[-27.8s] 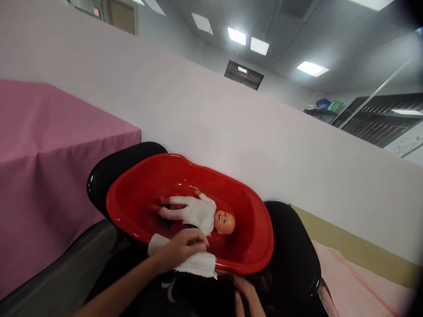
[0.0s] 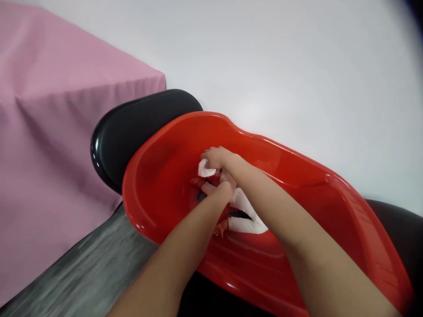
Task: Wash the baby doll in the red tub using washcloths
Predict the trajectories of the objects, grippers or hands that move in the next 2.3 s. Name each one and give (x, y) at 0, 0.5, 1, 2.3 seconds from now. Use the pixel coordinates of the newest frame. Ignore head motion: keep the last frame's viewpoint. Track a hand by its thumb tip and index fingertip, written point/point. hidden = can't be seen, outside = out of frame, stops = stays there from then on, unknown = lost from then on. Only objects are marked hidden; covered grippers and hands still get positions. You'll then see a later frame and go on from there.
white washcloth: (206, 168) (203, 165) (242, 161) (237, 172)
right hand: (211, 165)/(204, 162) (211, 163)/(207, 161) (247, 157)/(246, 158) (241, 175)/(238, 172)

